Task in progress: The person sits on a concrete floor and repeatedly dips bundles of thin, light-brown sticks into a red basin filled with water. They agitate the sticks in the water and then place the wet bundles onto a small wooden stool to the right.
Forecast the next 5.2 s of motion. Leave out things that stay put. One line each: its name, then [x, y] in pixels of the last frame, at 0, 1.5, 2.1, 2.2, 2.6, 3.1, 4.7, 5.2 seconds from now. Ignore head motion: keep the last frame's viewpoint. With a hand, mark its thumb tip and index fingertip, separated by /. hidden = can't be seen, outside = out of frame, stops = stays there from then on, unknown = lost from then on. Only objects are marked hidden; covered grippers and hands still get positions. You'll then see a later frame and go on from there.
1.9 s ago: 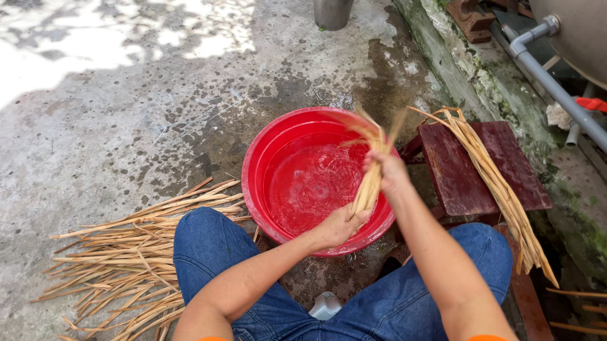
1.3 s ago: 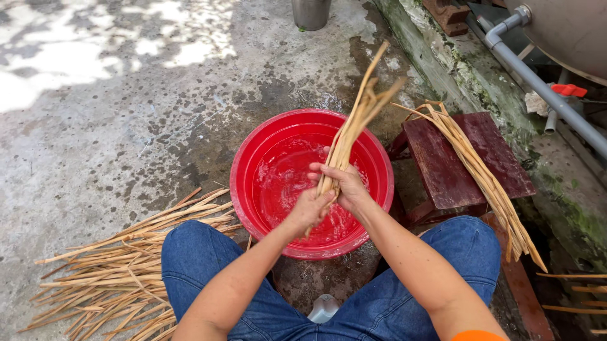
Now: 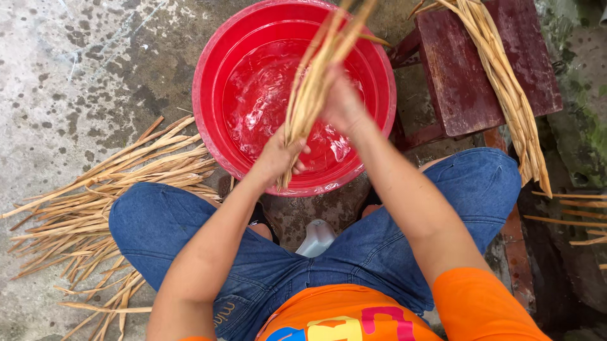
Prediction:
bundle of light-brown sticks: [311, 93] [296, 104] [304, 116] [303, 116] [283, 95] [332, 87] [497, 80] [497, 80]
left hand: [307, 139]/[308, 132] [315, 165]/[311, 152] [301, 159]/[291, 151] [300, 157]/[287, 150] [292, 116]/[294, 115] [248, 62]/[254, 64] [155, 208]/[127, 212] [175, 167]/[150, 150]
right hand: [329, 69]/[307, 79] [293, 125]/[290, 129] [293, 161]/[299, 161] [299, 154]/[306, 158] [284, 144]/[287, 146] [400, 118]/[392, 89] unknown

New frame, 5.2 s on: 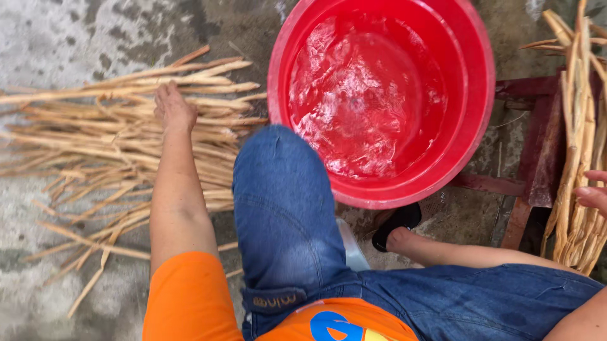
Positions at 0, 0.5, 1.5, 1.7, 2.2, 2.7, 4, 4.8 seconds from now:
bundle of light-brown sticks: hidden hidden hidden hidden [150, 97] [150, 116] [371, 83] [332, 102]
left hand: [195, 103]/[171, 73] [195, 100]/[181, 57] [191, 93]/[189, 70] [195, 93]/[193, 59] [193, 92]/[191, 65] [203, 127]/[200, 110] [336, 89]/[338, 42] [310, 115]/[311, 75]

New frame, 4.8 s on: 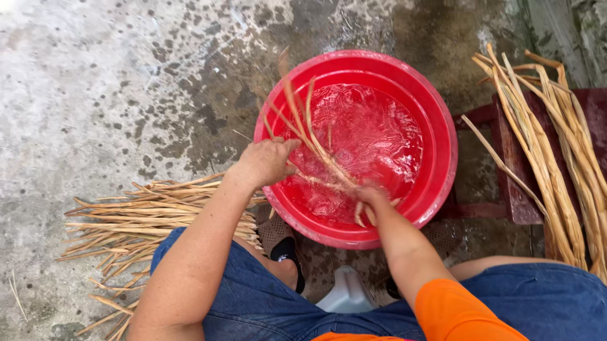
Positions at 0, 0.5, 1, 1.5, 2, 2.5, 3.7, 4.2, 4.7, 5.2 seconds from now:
bundle of light-brown sticks: [324, 159] [334, 152] [342, 117] [389, 134] [328, 151] [389, 142] [380, 146] [323, 150] [369, 120] [406, 106]
left hand: [298, 173]/[296, 142] [345, 166]/[330, 167] [343, 68]/[347, 73] [332, 64]/[326, 77] [294, 58]/[302, 65] [332, 83]/[331, 105] [358, 104]/[352, 111] [259, 51]/[274, 57] [233, 37]/[239, 55] [396, 132]/[395, 113]
right hand: [350, 199]/[354, 190] [333, 163]/[332, 165] [356, 164]/[362, 139] [387, 146]/[379, 146] [344, 187]/[343, 183] [373, 148]/[367, 141] [370, 159]/[366, 144] [348, 198]/[346, 196] [387, 156]/[380, 154] [385, 121]/[384, 109]

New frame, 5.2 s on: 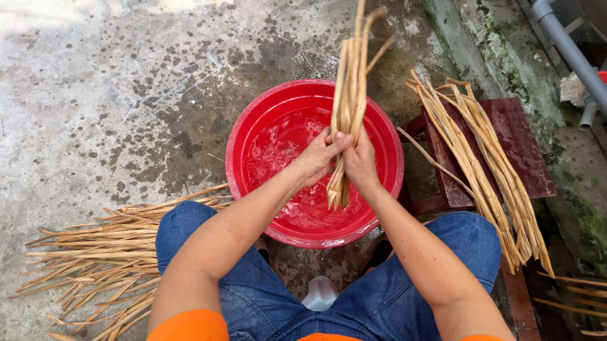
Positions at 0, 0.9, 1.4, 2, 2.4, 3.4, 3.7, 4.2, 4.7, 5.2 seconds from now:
bundle of light-brown sticks: [349, 112] [348, 139] [354, 140] [349, 112] [364, 158] [348, 146] [327, 152] [302, 150] [323, 173] [321, 144]
thin bent light-brown stick: [435, 164] [435, 164] [435, 164] [435, 164] [435, 164] [435, 164] [411, 217] [388, 267] [410, 179] [361, 155]
left hand: [350, 140]/[351, 128] [351, 159]/[344, 173] [353, 171]/[350, 177] [321, 158]/[326, 158] [344, 207]/[343, 194] [320, 195]/[323, 186] [325, 195]/[321, 205] [293, 186]/[273, 161] [312, 224]/[306, 222] [308, 166]/[311, 165]
right hand: [340, 133]/[340, 124] [339, 141]/[330, 140] [350, 130]/[351, 125] [368, 118]/[346, 115] [379, 114]/[370, 114] [385, 116]/[356, 120] [335, 141]/[331, 149] [389, 242]/[393, 225] [397, 192]/[396, 199] [379, 126]/[366, 133]

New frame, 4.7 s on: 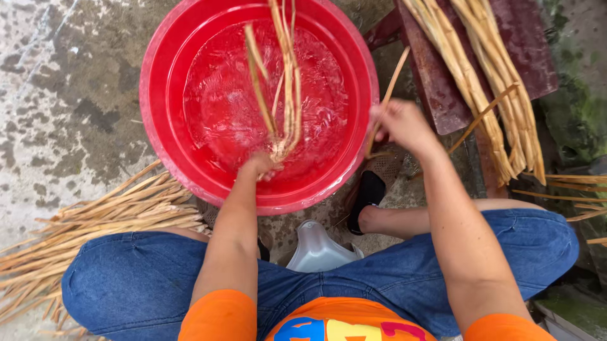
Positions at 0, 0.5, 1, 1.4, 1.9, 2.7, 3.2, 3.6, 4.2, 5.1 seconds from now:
bundle of light-brown sticks: [284, 104] [268, 79] [269, 84] [263, 82] [260, 92] [302, 115] [245, 94] [319, 110] [277, 85] [279, 89]
thin bent light-brown stick: [386, 102] [322, 103] [295, 61] [294, 51] hidden hidden hidden hidden hidden hidden
left hand: [285, 166]/[279, 163] [261, 110]/[264, 106] [278, 115]/[278, 113] [264, 142]/[262, 137] [278, 132]/[285, 136] [292, 148]/[283, 140] [260, 131]/[254, 131] [291, 156]/[293, 129] [292, 136]/[278, 133] [294, 128]/[276, 127]
right hand: [372, 114]/[372, 122] [339, 38]/[323, 51] [325, 27]/[323, 14] [284, 103]/[287, 99] [271, 165]/[272, 167] [302, 64]/[294, 71] [226, 105]/[223, 99] [352, 56]/[323, 60] [263, 86]/[260, 84] [262, 80]/[255, 76]

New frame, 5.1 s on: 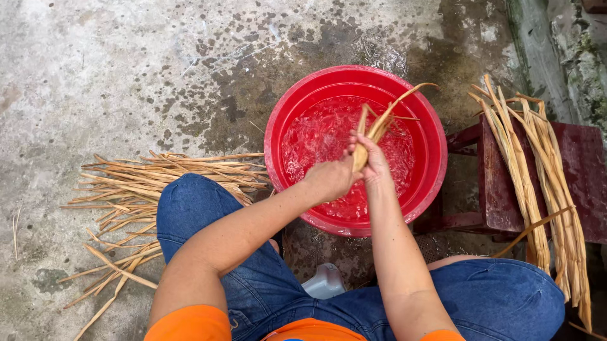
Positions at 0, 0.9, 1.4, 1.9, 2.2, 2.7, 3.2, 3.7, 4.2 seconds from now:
bundle of light-brown sticks: [366, 142] [350, 130] [385, 150] [340, 148] [325, 122] [445, 121] [527, 176] [543, 184] [543, 184]
thin darker brown stick: [531, 227] [531, 227] [531, 227] [531, 227] [531, 227] [531, 227] [531, 227] [524, 195] [603, 181]
left hand: [362, 176]/[346, 171] [341, 187]/[343, 160] [329, 184]/[326, 167] [330, 182]/[316, 175] [339, 133]/[336, 132] [400, 71]/[399, 62] [496, 226]/[503, 189] [538, 151]/[532, 157] unknown
right hand: [355, 133]/[351, 130] [338, 142]/[325, 147] [382, 176]/[386, 177] [325, 180]/[322, 182] [336, 167]/[335, 159] [512, 205]/[518, 193] [541, 251]/[548, 246] [517, 227]/[537, 205] [582, 186]/[577, 183]

